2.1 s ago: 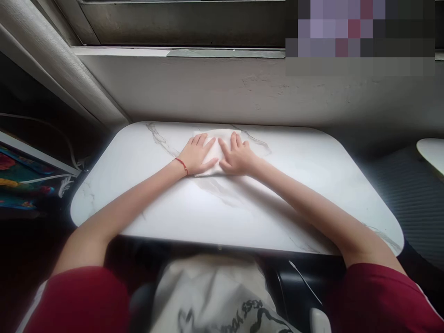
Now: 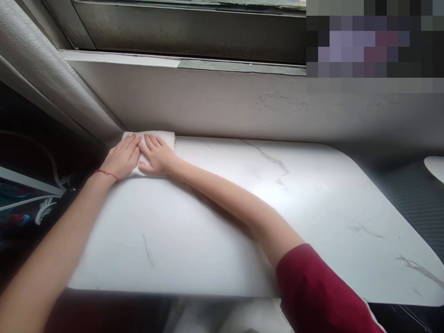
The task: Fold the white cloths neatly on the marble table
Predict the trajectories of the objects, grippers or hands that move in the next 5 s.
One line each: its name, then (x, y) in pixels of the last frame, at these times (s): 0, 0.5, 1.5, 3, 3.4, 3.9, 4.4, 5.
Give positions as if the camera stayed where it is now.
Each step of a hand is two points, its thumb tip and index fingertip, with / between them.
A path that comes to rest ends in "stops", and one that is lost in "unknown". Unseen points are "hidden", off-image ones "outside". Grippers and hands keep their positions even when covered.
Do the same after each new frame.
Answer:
folded white cloth: (146, 154) (139, 151) (183, 231) (210, 157) (221, 182) (268, 244) (278, 184) (282, 157)
left hand: (137, 147)/(140, 138) (133, 147)/(135, 136) (177, 227)/(180, 204) (203, 145)/(205, 136) (225, 167)/(220, 155) (271, 219)/(264, 197) (283, 166)/(278, 159) (282, 139)/(282, 136)
right hand: (140, 161)/(140, 141) (135, 158)/(135, 140) (182, 246)/(177, 209) (212, 165)/(208, 148) (233, 186)/(232, 160) (277, 234)/(271, 201) (287, 176)/(284, 158) (290, 149)/(289, 135)

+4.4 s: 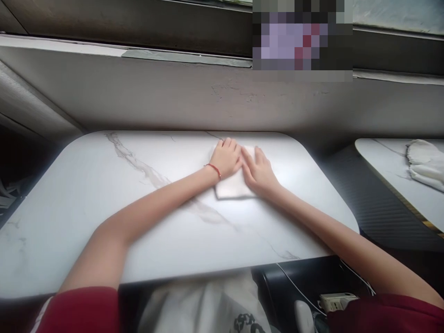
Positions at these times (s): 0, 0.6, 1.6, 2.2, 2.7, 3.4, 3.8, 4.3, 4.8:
folded white cloth: (237, 173) (243, 149) (256, 165) (311, 215) (277, 155) (266, 148) (266, 170) (261, 221) (219, 158)
left hand: (239, 156)/(236, 151) (240, 132)/(241, 130) (255, 149)/(252, 144) (324, 214)/(307, 191) (283, 151)/(280, 142) (268, 144)/(264, 134) (264, 166)/(261, 152) (255, 223)/(255, 199) (221, 157)/(217, 146)
right hand: (243, 165)/(241, 149) (248, 141)/(248, 128) (262, 159)/(260, 144) (324, 211)/(324, 187) (285, 149)/(282, 136) (272, 142)/(271, 129) (273, 163)/(270, 147) (272, 218)/(269, 191) (225, 157)/(222, 140)

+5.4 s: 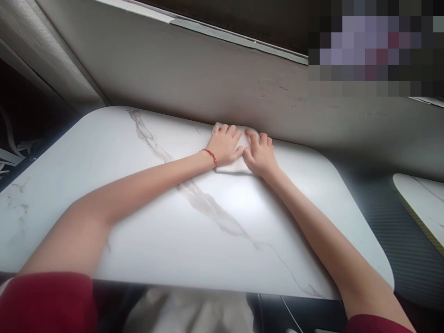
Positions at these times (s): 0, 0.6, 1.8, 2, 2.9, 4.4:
folded white cloth: (239, 149) (236, 150) (195, 218) (187, 194) (174, 144) (66, 223)
left hand: (241, 147)/(238, 138) (237, 147)/(234, 132) (196, 212)/(201, 185) (188, 192)/(192, 170) (170, 139)/(171, 126) (45, 221)/(58, 185)
right hand: (244, 149)/(246, 132) (242, 148)/(246, 131) (203, 215)/(204, 183) (194, 195)/(196, 167) (178, 139)/(178, 123) (51, 242)/(45, 196)

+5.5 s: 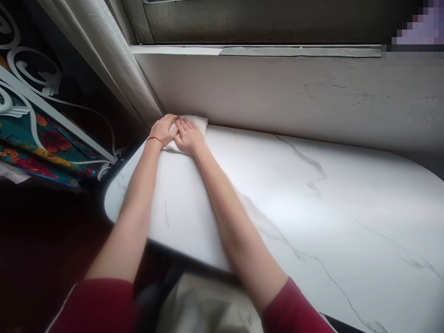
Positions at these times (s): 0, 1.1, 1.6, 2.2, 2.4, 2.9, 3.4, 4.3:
folded white cloth: (182, 134) (198, 148) (219, 214) (271, 147) (276, 145) (277, 147) (284, 166) (358, 232)
left hand: (176, 128)/(180, 119) (194, 147)/(192, 132) (214, 209)/(219, 179) (270, 142)/(267, 133) (275, 139)/(270, 131) (274, 141)/(270, 132) (285, 166)/(280, 148) (365, 245)/(359, 203)
right hand: (176, 135)/(176, 122) (194, 155)/(194, 138) (217, 226)/(213, 193) (267, 152)/(265, 136) (274, 150)/(269, 134) (276, 151)/(270, 135) (286, 177)/(277, 154) (364, 252)/(362, 213)

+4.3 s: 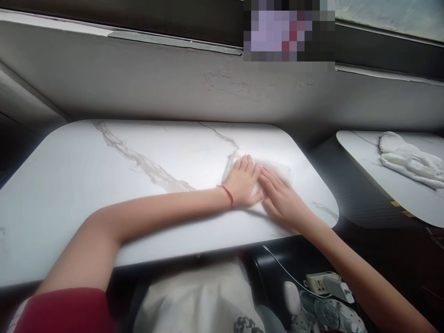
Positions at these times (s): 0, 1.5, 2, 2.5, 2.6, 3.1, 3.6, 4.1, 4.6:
folded white cloth: (258, 183) (268, 134) (267, 146) (291, 178) (300, 185) (289, 175) (254, 143) (250, 134) (247, 142)
left hand: (263, 190)/(256, 164) (274, 136)/(265, 123) (269, 148)/(260, 134) (295, 185)/(291, 164) (302, 192)/(299, 171) (293, 179)/(284, 158) (257, 144)/(248, 130) (250, 136)/(242, 123) (246, 146)/(240, 130)
right hand: (264, 195)/(255, 169) (277, 141)/(268, 131) (272, 156)/(264, 146) (295, 193)/(294, 182) (303, 202)/(302, 190) (294, 187)/(290, 170) (260, 150)/(255, 138) (253, 141)/(249, 130) (252, 150)/(248, 137)

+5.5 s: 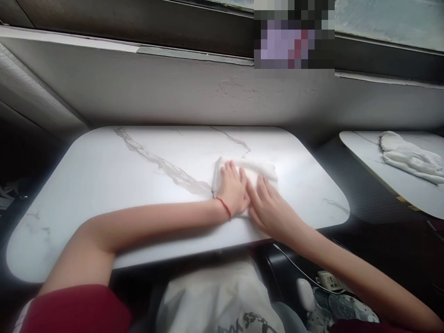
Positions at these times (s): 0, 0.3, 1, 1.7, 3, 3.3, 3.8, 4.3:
folded white cloth: (247, 186) (228, 156) (214, 140) (214, 140) (150, 185) (136, 154) (118, 145) (104, 177)
left hand: (243, 193)/(241, 169) (226, 160)/(221, 143) (213, 141)/(209, 129) (209, 136)/(202, 123) (141, 179)/(138, 159) (130, 151)/(127, 136) (105, 141)/(106, 134) (92, 173)/(88, 161)
right hand: (250, 202)/(245, 178) (231, 162)/(226, 153) (216, 147)/(208, 134) (215, 144)/(219, 127) (165, 202)/(146, 182) (151, 165)/(136, 153) (125, 156)/(112, 145) (102, 200)/(96, 181)

